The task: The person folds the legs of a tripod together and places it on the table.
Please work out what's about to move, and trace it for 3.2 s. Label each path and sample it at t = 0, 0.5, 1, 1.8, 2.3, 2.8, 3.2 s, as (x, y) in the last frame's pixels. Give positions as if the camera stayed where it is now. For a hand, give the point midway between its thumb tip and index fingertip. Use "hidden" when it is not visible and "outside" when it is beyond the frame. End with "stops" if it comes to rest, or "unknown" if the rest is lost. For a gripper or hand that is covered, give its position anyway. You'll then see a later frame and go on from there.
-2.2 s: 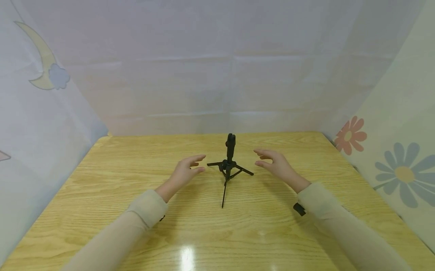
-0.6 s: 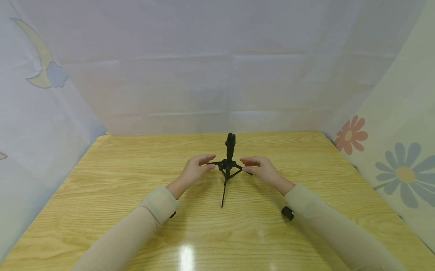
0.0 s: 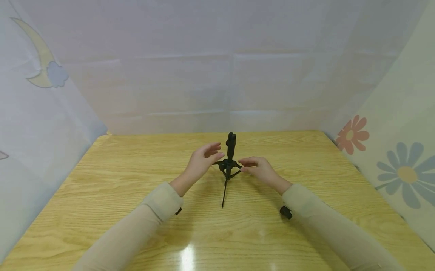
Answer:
left hand: (227, 148) (234, 142) (240, 141) stops

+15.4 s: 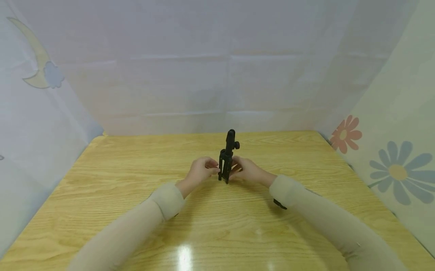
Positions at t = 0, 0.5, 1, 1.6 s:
left hand: (224, 169) (231, 174) (233, 173) (229, 170)
right hand: (231, 170) (234, 169) (238, 171) (237, 176)

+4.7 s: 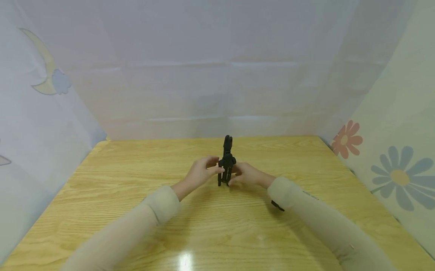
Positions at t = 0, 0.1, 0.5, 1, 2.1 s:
left hand: (227, 164) (227, 159) (233, 144) (238, 141) (217, 150)
right hand: (229, 175) (229, 175) (228, 176) (228, 177) (240, 173)

